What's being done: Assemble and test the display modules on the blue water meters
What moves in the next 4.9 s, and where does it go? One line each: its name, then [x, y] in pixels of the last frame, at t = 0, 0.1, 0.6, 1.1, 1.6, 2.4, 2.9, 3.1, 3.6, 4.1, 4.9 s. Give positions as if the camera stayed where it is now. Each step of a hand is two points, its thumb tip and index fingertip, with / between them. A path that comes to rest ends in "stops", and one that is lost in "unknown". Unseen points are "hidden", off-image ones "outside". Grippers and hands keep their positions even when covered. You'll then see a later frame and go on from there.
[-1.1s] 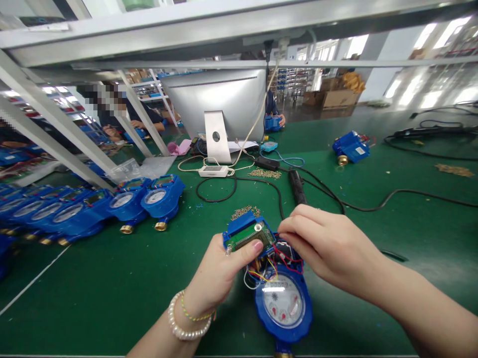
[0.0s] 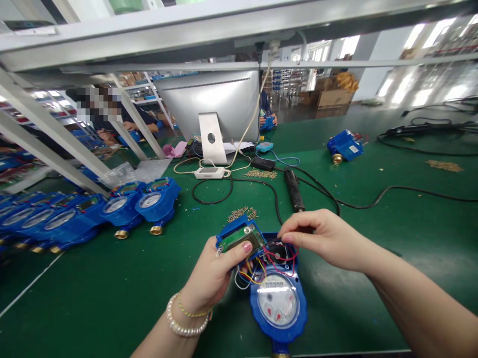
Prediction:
blue LCD display module with wires: [240, 239] [239, 239] [251, 250] [239, 235] [236, 235] [244, 246] [243, 248] [243, 248] [244, 247] [245, 250] [252, 254]
left hand: [255, 244]/[257, 239] [254, 243]/[256, 237] [250, 238]/[262, 233] [242, 227]/[250, 223] [247, 234]/[250, 243] [251, 233]/[261, 230] [252, 235]/[261, 231] [250, 235]/[259, 230] [255, 240]/[262, 244] [255, 241]/[265, 236] [269, 279]/[275, 253]
right hand: [282, 238]/[281, 244] [287, 235]/[284, 240] [270, 236]/[265, 242] [285, 235]/[277, 226] [278, 249]/[278, 261] [280, 244]/[277, 250] [299, 248]/[285, 244] [286, 254]/[274, 245] [281, 258]/[274, 260] [279, 251]/[279, 256] [267, 248]/[265, 261]

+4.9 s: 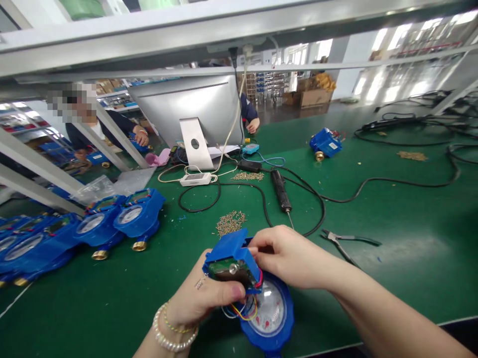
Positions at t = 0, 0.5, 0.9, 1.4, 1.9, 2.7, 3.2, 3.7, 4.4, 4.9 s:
blue LCD display module with wires: [233, 263] [232, 259] [226, 253] [232, 251] [241, 240] [253, 233] [256, 236] [259, 238] [257, 237] [259, 242]
left hand: [249, 288]/[257, 258] [250, 278]/[253, 274] [249, 262]/[251, 261] [254, 267]/[253, 251] [258, 270]/[253, 240] [246, 236]/[260, 230] [250, 241]/[263, 235] [254, 246]/[266, 237] [249, 242]/[264, 233] [241, 244]/[243, 265]
right hand: [251, 254]/[250, 267] [254, 243]/[244, 241] [264, 274]/[251, 253] [258, 258]/[252, 253] [262, 247]/[262, 241] [273, 216]/[265, 216] [263, 226]/[260, 218] [265, 225]/[263, 220] [262, 221]/[262, 224] [266, 226]/[269, 230]

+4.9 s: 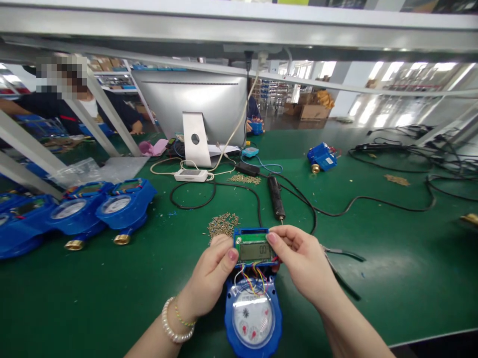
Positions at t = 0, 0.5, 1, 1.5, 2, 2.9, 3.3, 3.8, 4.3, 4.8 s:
left hand: [237, 249]/[236, 270] [237, 247]/[234, 273] [236, 247]/[229, 271] [236, 248]/[229, 272] [235, 248]/[229, 273] [232, 241]/[237, 261] [231, 236]/[235, 261] [244, 254]/[244, 269] [255, 270]/[248, 260] [249, 266]/[242, 271]
right hand: [265, 233]/[265, 237] [266, 235]/[266, 239] [266, 236]/[266, 241] [266, 236]/[265, 240] [265, 237]/[267, 240] [268, 262]/[260, 218] [265, 257]/[256, 221] stops

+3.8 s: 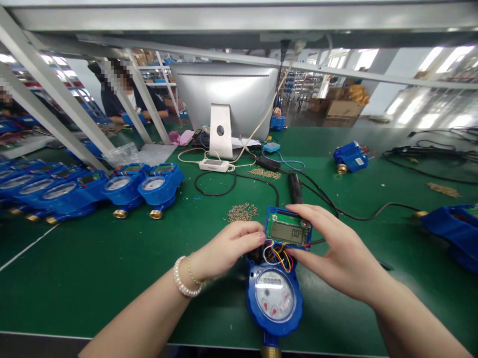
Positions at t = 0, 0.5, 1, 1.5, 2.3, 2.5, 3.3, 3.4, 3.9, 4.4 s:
left hand: [272, 237]/[268, 253] [281, 253]/[272, 245] [272, 251]/[265, 254] [280, 249]/[266, 251] [273, 255]/[270, 241] [264, 248]/[258, 240] [272, 244]/[270, 251] [274, 245]/[268, 250] [273, 249]/[267, 253] [276, 251]/[271, 253]
right hand: [291, 244]/[287, 209] [292, 244]/[287, 210] [290, 246]/[285, 211] [288, 247]/[285, 212] [289, 250]/[283, 214] [288, 248]/[285, 212] [288, 244]/[289, 211] [288, 243]/[289, 211] [291, 246]/[290, 213] [285, 255]/[282, 213]

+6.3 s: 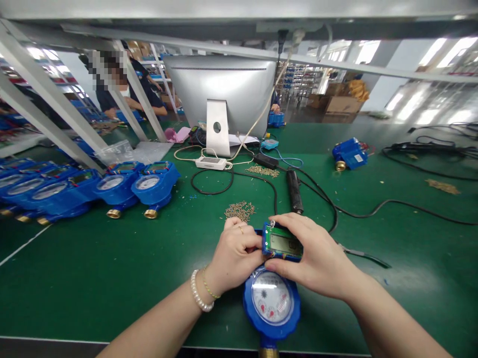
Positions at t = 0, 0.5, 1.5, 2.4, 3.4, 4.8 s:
left hand: [264, 244]/[254, 260] [257, 260]/[249, 257] [273, 260]/[269, 229] [273, 256]/[265, 226] [274, 259]/[266, 228] [273, 258]/[268, 229]
right hand: [269, 260]/[270, 221] [266, 263]/[267, 231] [285, 268]/[274, 218] [286, 260]/[273, 222] [284, 257]/[272, 224] [273, 259]/[269, 212]

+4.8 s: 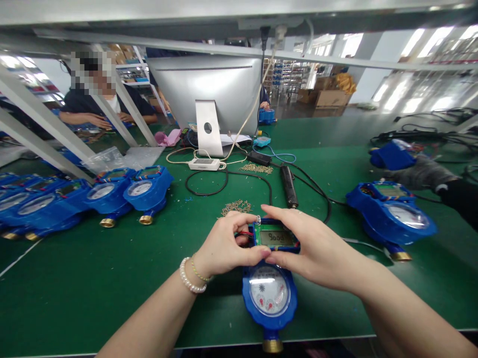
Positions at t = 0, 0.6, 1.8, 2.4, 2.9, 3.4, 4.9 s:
left hand: [269, 253]/[263, 225] [267, 253]/[263, 225] [270, 245]/[260, 213] [262, 239]/[251, 236] [268, 242]/[254, 238] [262, 241]/[255, 243] [247, 232]/[252, 231]
right hand: [269, 253]/[263, 208] [269, 256]/[258, 217] [260, 247]/[259, 220] [260, 256]/[257, 222] [264, 255]/[257, 221] [263, 254]/[256, 223] [261, 257]/[256, 226]

